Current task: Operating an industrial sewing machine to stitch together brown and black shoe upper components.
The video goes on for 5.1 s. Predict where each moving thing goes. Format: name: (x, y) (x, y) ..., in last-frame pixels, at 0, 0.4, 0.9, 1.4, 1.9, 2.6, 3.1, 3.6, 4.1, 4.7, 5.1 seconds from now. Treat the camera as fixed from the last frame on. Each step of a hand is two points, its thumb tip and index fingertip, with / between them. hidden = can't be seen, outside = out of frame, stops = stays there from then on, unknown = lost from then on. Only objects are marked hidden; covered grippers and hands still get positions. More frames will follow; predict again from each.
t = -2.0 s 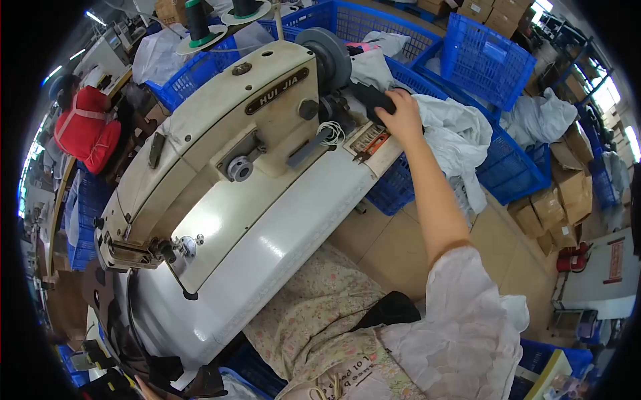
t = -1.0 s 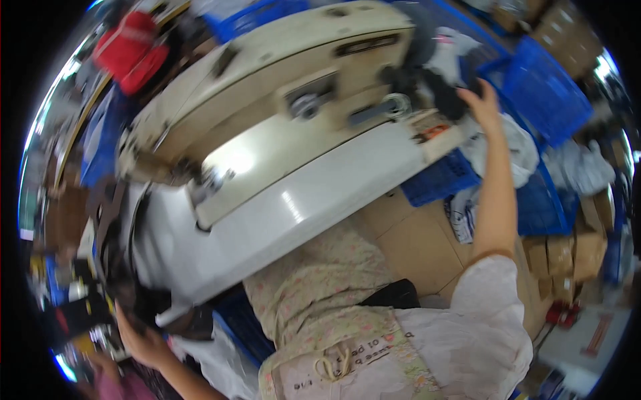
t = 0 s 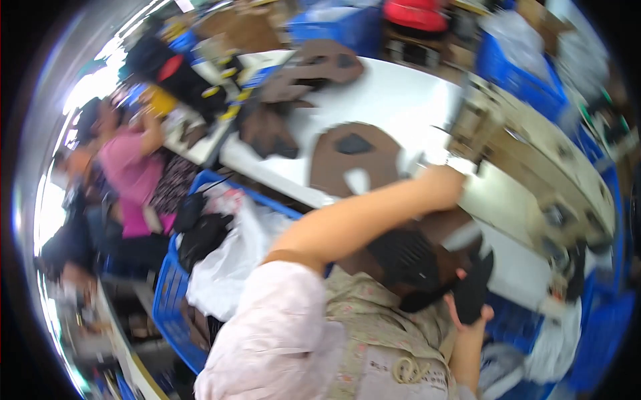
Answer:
black fabric shoe piece: (473, 288) (486, 283) (488, 290) (482, 289) (498, 305) (463, 222) (450, 204) (453, 199) (457, 194) stops
brown shoe upper with black panels: (401, 245) (425, 244) (413, 245) (400, 247) (416, 264) (426, 244) (424, 249) (428, 244) stops
left hand: (461, 194)/(457, 188) (455, 190)/(464, 170) (429, 183)/(427, 182) (390, 161)/(399, 154) (370, 224)/(413, 195) (408, 204)/(435, 190) (409, 206)/(438, 190) (414, 198)/(443, 185) (419, 190)/(448, 180) (424, 190)/(447, 180) (427, 191)/(446, 180)
right hand: (485, 313)/(472, 266) (497, 303)/(483, 264) (501, 308)/(486, 269) (497, 316)/(482, 272) (510, 330)/(499, 290) (450, 252)/(484, 217) (448, 227)/(459, 203) (452, 221)/(462, 197) (455, 215)/(465, 193) (456, 215)/(466, 193) (452, 209)/(463, 193)

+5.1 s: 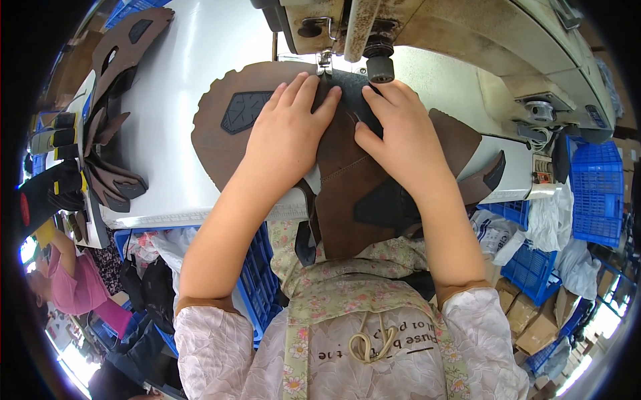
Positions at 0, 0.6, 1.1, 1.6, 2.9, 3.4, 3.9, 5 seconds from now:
brown shoe upper with black panels: (349, 174) (349, 173) (348, 171) (351, 168) (336, 156) (322, 149) (330, 152) (328, 149)
right hand: (363, 127)/(370, 94) (366, 117)/(370, 94) (365, 118)/(368, 94) (381, 126)/(367, 103) (371, 114)/(359, 91) (367, 124)/(358, 95) (361, 128)/(355, 96) (356, 137)/(351, 105)

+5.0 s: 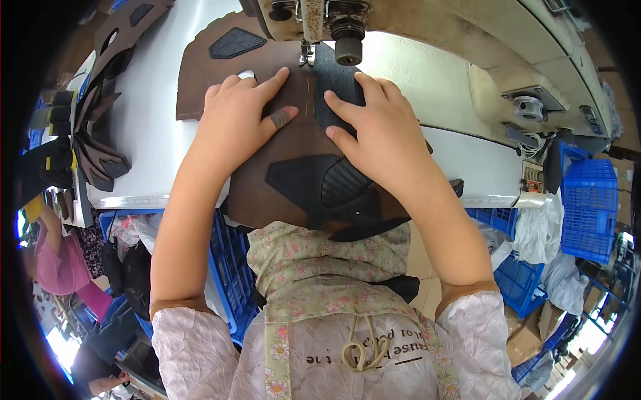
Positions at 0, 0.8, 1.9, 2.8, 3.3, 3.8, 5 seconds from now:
black fabric shoe piece: (338, 82) (330, 76) (329, 73) (335, 59) (336, 58) (335, 55) (333, 60)
brown shoe upper with black panels: (306, 140) (290, 130) (292, 117) (306, 96) (304, 97) (299, 97) (292, 98)
left hand: (286, 110)/(282, 69) (277, 91)/(284, 57) (263, 109)/(279, 67) (282, 89)/(283, 56) (286, 83)/(285, 54) (281, 61)/(283, 42) (281, 61)/(280, 49)
right hand: (335, 129)/(332, 96) (323, 118)/(326, 86) (312, 127)/(329, 96) (327, 102)/(336, 68) (331, 98)/(341, 65) (328, 98)/(346, 73) (321, 119)/(330, 86)

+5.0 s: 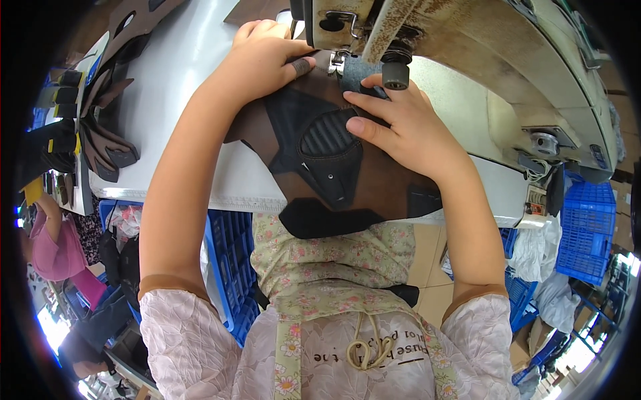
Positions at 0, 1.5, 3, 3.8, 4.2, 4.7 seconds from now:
black fabric shoe piece: (363, 73) (360, 71) (379, 75) (375, 76) (379, 79) (382, 78)
brown shoe upper with black panels: (316, 105) (318, 105) (294, 86) (288, 82) (286, 81) (285, 77)
left hand: (307, 65)/(305, 52) (291, 81)/(289, 57) (317, 122)/(337, 95) (309, 117)/(333, 94) stops
right hand: (347, 132)/(355, 98) (364, 87)/(365, 78) (395, 89)/(410, 81) (381, 86)/(408, 98) stops

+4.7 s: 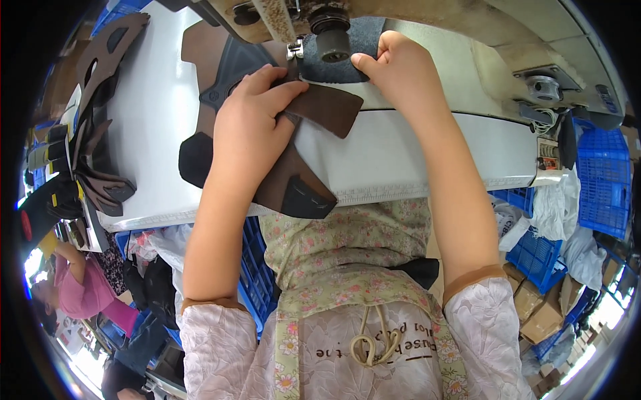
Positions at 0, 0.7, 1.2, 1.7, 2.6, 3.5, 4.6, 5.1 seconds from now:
black fabric shoe piece: (351, 52) (350, 56) (343, 62) (344, 59) (338, 44) (350, 42) (361, 72) (354, 79)
brown shoe upper with black panels: (245, 78) (250, 78) (244, 79) (244, 76) (239, 64) (238, 64) (247, 48) (257, 48)
left hand: (280, 110)/(300, 84) (291, 119)/(310, 89) (296, 116)/(311, 89) (293, 109)/(311, 82) (279, 94)/(310, 73) (280, 87)/(309, 68) (260, 81)/(292, 75) (239, 91)/(270, 61)
right hand: (356, 61)/(381, 65) (354, 63)/(381, 67) (354, 63)/(382, 68) (356, 58)/(384, 62) (349, 45)/(377, 47) (350, 40)/(378, 51) (429, 59)/(416, 40) (430, 97)/(426, 68)

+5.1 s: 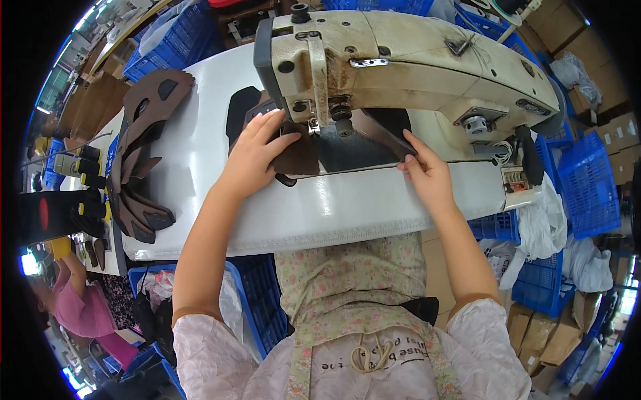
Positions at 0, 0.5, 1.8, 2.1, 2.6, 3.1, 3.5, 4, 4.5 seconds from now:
black fabric shoe piece: (353, 150) (349, 153) (325, 155) (329, 148) (332, 156) stops
left hand: (270, 157)/(294, 135) (268, 166)/(291, 146) (292, 164)/(305, 139) (292, 174)/(307, 146) (276, 173)/(299, 147) (282, 170)/(303, 144) (286, 169)/(303, 144) stops
right hand: (407, 157)/(402, 135) (563, 132)/(565, 126) (340, 166)/(327, 144) (338, 168)/(324, 152) (344, 165)/(324, 150) (345, 160)/(324, 146) (345, 160)/(326, 145) stops

